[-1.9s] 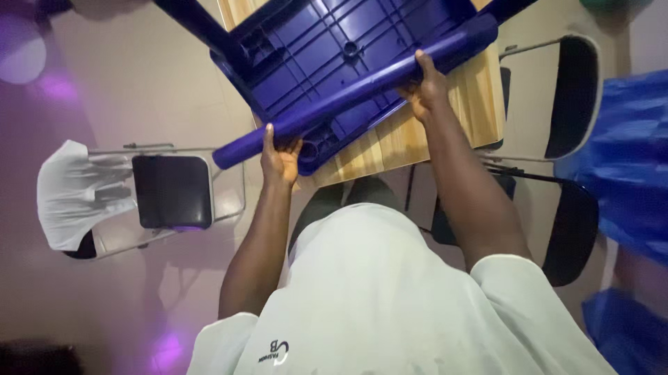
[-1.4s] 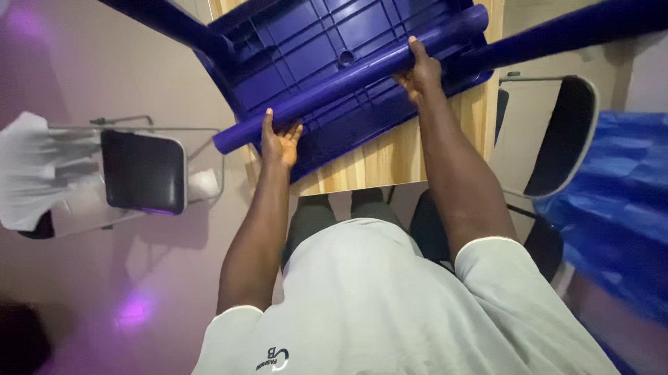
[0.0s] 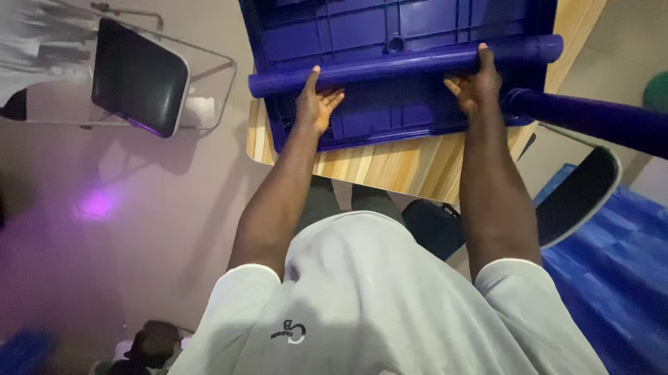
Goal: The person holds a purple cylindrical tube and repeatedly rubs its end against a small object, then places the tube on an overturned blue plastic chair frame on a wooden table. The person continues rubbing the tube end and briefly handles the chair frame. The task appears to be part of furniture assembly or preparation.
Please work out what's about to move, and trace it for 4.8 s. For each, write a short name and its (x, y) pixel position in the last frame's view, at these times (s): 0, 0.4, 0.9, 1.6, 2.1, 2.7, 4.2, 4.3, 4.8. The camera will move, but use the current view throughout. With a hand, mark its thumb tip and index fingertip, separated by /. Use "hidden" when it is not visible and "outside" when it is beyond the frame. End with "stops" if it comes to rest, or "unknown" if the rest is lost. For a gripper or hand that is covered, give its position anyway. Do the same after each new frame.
purple plastic table leg: (406, 65) (364, 78) (346, 90) (385, 117) (395, 102) (391, 92) (403, 90) stops
left hand: (316, 61)/(325, 67) (273, 65)/(285, 64) (271, 49)/(276, 50) (235, 76)/(250, 81) (260, 106)/(261, 110) (276, 110)/(268, 106) (297, 108)/(273, 108) (299, 104)/(287, 106) (299, 96)/(300, 110)
right hand: (485, 32)/(463, 40) (443, 68)/(422, 71) (423, 107)/(411, 105) (457, 107)/(445, 108) (449, 77)/(441, 86) (426, 86)/(423, 91) (413, 93)/(410, 103) (416, 97)/(418, 106) (423, 97)/(419, 105)

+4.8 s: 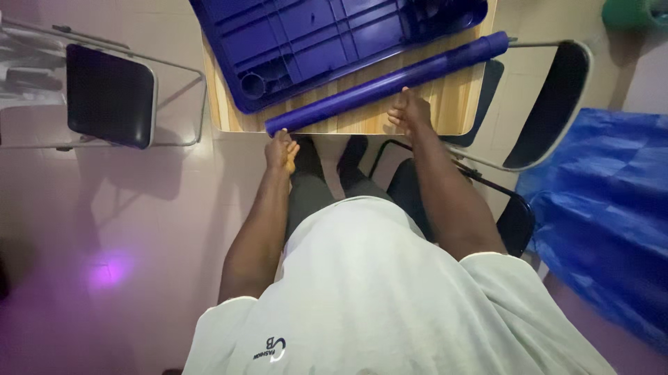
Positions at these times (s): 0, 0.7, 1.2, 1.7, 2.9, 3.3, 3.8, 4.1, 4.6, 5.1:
purple plastic table leg: (388, 84) (388, 48) stops
purple plastic table frame: (329, 17) (329, 17) (329, 17) (329, 17) (329, 17) (329, 17) (329, 17) (329, 17) outside outside
left hand: (285, 109)/(287, 120) (275, 120)/(291, 126) (213, 99)/(249, 102) (76, 92)/(130, 87) outside unknown
right hand: (405, 84)/(401, 92) (392, 93)/(381, 102) (350, 76)/(329, 82) (270, 56)/(261, 64) outside unknown

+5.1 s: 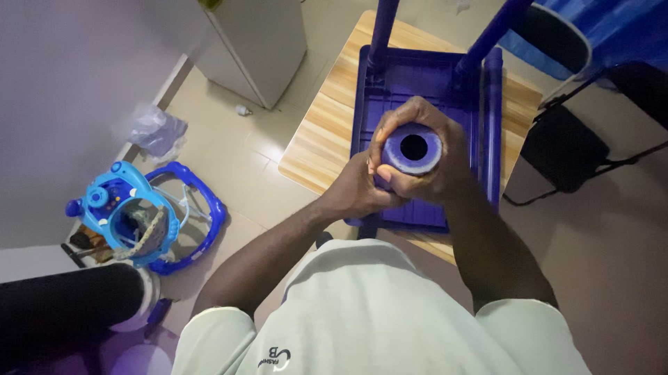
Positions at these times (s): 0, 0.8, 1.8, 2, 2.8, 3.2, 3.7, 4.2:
purple plastic table leg: (399, 170) (409, 159) (388, 130) (389, 137) (385, 132) (384, 134) (382, 124) (375, 121)
purple plastic table frame: (426, 138) (456, 137) (442, 135) (445, 136) (437, 135) stops
left hand: (406, 198)/(410, 164) (440, 190)/(440, 154) (420, 158)/(417, 120) (413, 163)/(411, 127) (409, 160)/(407, 143) (413, 160)/(410, 141) (412, 155)/(408, 123) (404, 150)/(403, 129)
right hand: (379, 171)/(389, 137) (432, 166)/(441, 126) (396, 127)/(406, 77) (399, 140)/(407, 84) (392, 124)/(408, 85) (388, 132)/(402, 86) (391, 119)/(397, 82) (380, 113)/(389, 77)

